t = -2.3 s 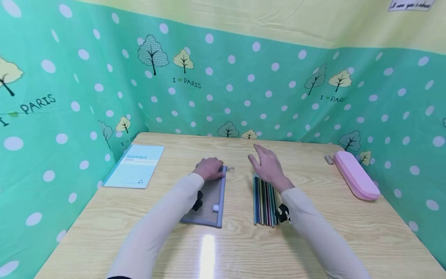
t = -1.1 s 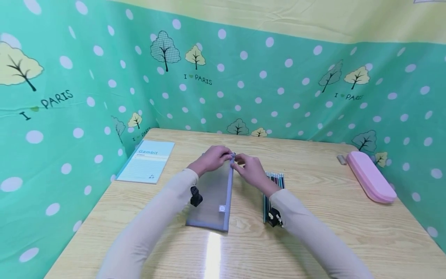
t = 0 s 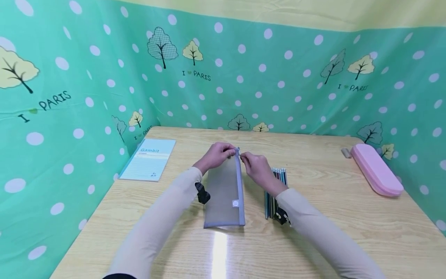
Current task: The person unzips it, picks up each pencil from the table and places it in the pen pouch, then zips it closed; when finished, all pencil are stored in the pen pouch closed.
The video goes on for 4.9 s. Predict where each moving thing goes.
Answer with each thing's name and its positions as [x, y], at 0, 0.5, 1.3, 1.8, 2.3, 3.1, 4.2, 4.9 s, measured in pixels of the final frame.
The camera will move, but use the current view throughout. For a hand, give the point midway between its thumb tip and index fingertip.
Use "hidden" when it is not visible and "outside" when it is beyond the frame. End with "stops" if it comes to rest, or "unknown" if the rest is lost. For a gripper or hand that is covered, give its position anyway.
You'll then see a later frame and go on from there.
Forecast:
gray mesh zipper pen pouch: [224, 190] [225, 183] [224, 179] [232, 177] [237, 172] [226, 167] [228, 171] [226, 172]
left hand: [234, 152] [221, 145] [212, 143] [219, 143] [222, 155] [219, 171] stops
right hand: [239, 158] [240, 175] [258, 192] [258, 185] [252, 184] [239, 191] [288, 176] [282, 183]

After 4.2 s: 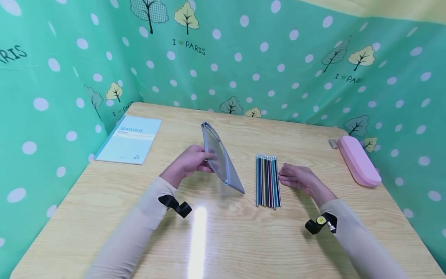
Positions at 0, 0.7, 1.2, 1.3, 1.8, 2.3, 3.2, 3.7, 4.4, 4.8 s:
dark blue pencil: [278, 182] [278, 182] [280, 186] [280, 185] [266, 175] [247, 172] [215, 156] [209, 154] [222, 151] [224, 151]
right hand: [281, 167] [275, 173] [277, 173] [277, 172] [265, 160] [244, 151] [213, 136] [209, 135] [222, 134] [225, 139]

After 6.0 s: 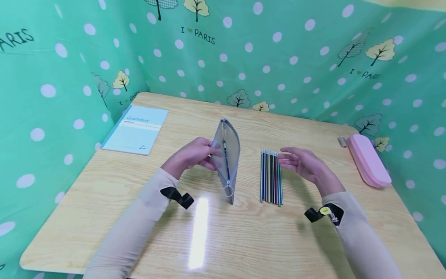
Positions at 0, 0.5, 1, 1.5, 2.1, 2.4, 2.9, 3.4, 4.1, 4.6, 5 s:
teal pencil: [281, 179] [281, 179] [281, 179] [281, 179] [287, 184] [290, 183] [283, 175] [279, 167] [286, 163] [291, 160] [286, 160]
right hand: [282, 149] [288, 162] [286, 162] [280, 165] [279, 169] [284, 167] [281, 156] [277, 150] [283, 139] [287, 136] [281, 136]

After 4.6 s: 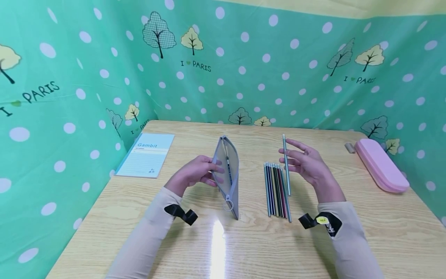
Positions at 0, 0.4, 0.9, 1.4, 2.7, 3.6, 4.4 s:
teal pencil: [286, 166] [282, 166] [264, 167] [252, 164] [232, 163] [231, 161] [226, 162]
right hand: [284, 145] [279, 145] [262, 146] [249, 143] [230, 141] stops

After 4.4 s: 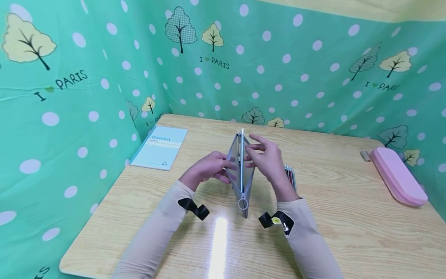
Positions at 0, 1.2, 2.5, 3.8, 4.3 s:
light blue pencil: [297, 199] [297, 199] [297, 199] [298, 188] [294, 184]
right hand: [246, 141] [294, 159] [295, 175] [299, 164] [297, 160]

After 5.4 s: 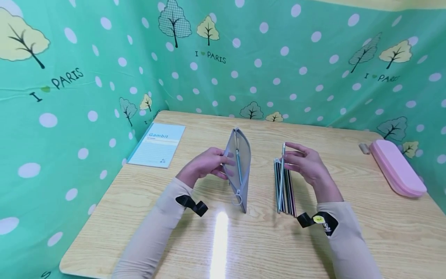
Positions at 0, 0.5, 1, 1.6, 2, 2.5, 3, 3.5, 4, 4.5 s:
light blue pencil: [282, 177] [281, 177] [276, 175] [269, 176] [266, 173] [258, 171] [249, 163] [244, 157] stops
right hand: [284, 150] [282, 150] [277, 148] [269, 147] [267, 145] [259, 141] [253, 134] [248, 129] [253, 127] [248, 131]

